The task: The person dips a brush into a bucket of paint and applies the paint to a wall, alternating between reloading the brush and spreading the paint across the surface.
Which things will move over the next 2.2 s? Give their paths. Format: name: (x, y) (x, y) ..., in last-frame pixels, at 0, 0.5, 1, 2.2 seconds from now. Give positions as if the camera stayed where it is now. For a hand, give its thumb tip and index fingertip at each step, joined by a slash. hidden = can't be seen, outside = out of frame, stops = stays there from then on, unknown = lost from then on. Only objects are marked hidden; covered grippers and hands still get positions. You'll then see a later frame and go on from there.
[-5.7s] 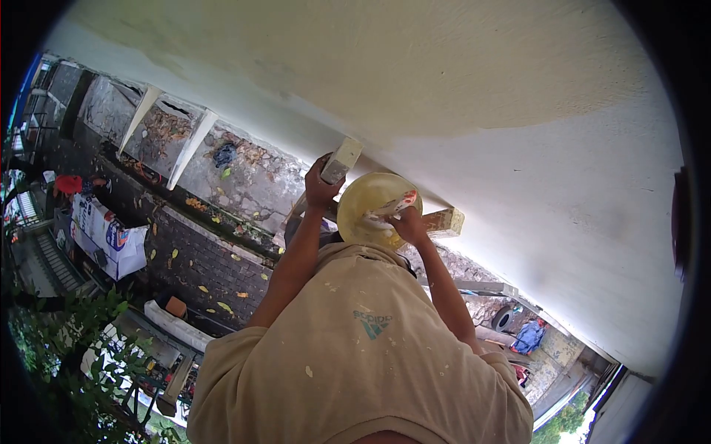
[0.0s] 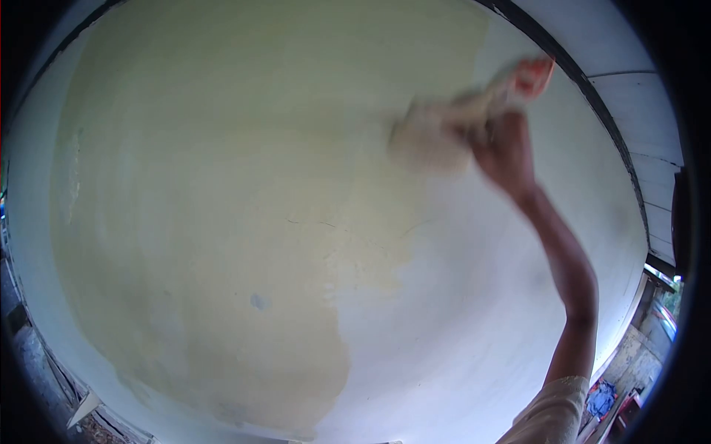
wide paintbrush with orange-tipped handle: hidden hidden (447, 241) outside

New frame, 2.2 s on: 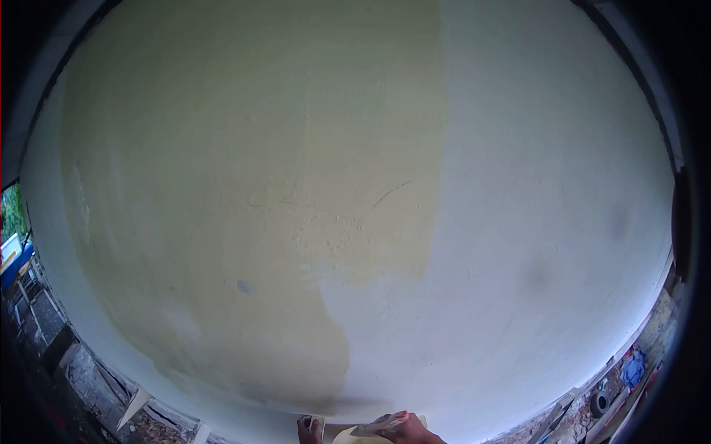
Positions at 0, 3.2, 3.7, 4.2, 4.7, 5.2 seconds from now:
wide paintbrush with orange-tipped handle: (378, 425) hidden hidden (334, 57) (363, 416) (378, 437)

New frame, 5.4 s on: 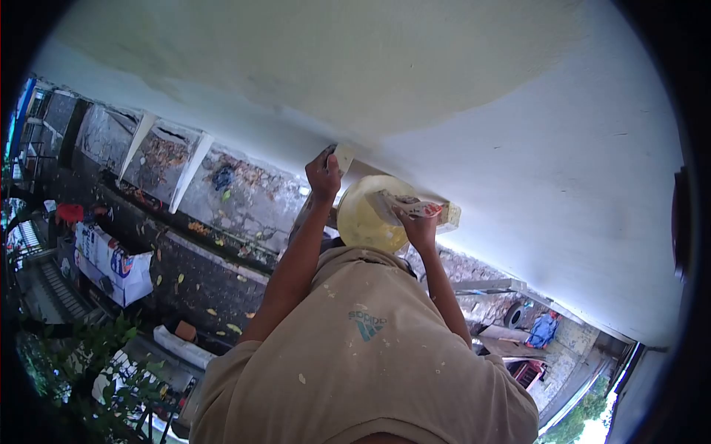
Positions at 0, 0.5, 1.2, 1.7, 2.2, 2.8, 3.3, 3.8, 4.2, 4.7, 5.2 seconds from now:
wide paintbrush with orange-tipped handle: (404, 206) (394, 210) (385, 220) (384, 217) (386, 205) (400, 207) (398, 208) (407, 212) (559, 253) hidden hidden
left hand: (334, 153)/(334, 147) (333, 155)/(335, 150) (331, 154)/(334, 162) (333, 156)/(334, 154) (331, 156)/(332, 165) (331, 155)/(333, 153) stops
right hand: (397, 210)/(401, 202) (386, 213)/(392, 203) (384, 225)/(384, 217) (385, 226)/(384, 217) (384, 215)/(383, 207) (389, 210)/(396, 201) (389, 213)/(394, 203) (402, 222)/(405, 212) (540, 258)/(564, 239) unknown

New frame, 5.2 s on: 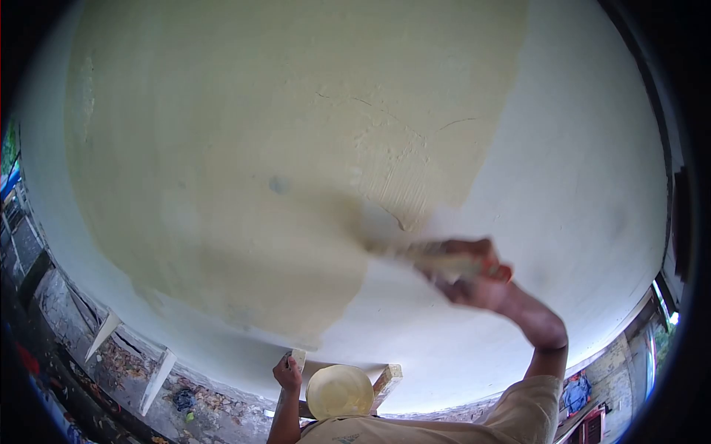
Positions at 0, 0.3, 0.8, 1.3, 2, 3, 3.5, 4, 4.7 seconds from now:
wide paintbrush with orange-tipped handle: (428, 258) (511, 155) (390, 229) (340, 344) (317, 331) (496, 191) (400, 308) (358, 364) (375, 378)
right hand: (425, 275)/(424, 253) (485, 157)/(486, 129) (411, 243)/(392, 219) (345, 341)/(331, 335) (319, 329)/(307, 317) (485, 193)/(489, 180) (404, 322)/(401, 308) (361, 368)/(353, 358) (385, 385)/(371, 378)

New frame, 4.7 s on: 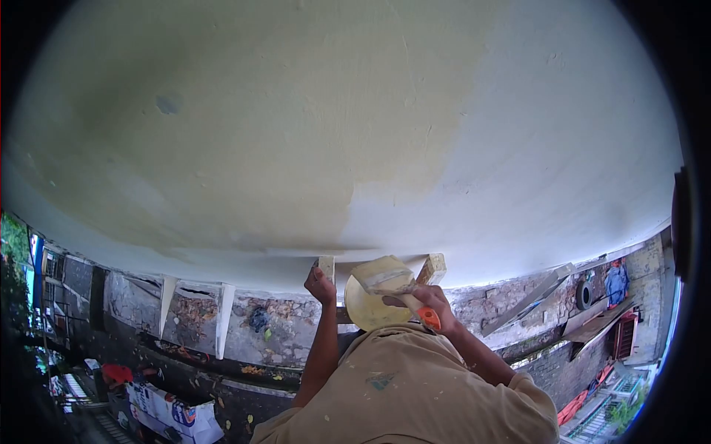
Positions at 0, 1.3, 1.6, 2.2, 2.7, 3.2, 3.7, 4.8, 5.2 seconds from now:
wide paintbrush with orange-tipped handle: (400, 291) (370, 270) (379, 267) (402, 291) (400, 296) (387, 298) (379, 289) stops
right hand: (412, 299)/(396, 290) (372, 279)/(361, 290) (386, 272)/(368, 285) (411, 299)/(420, 291) (413, 303)/(407, 289) (398, 289)/(393, 283) (378, 295)/(379, 286) (390, 293)/(390, 287) (383, 296)/(381, 289)

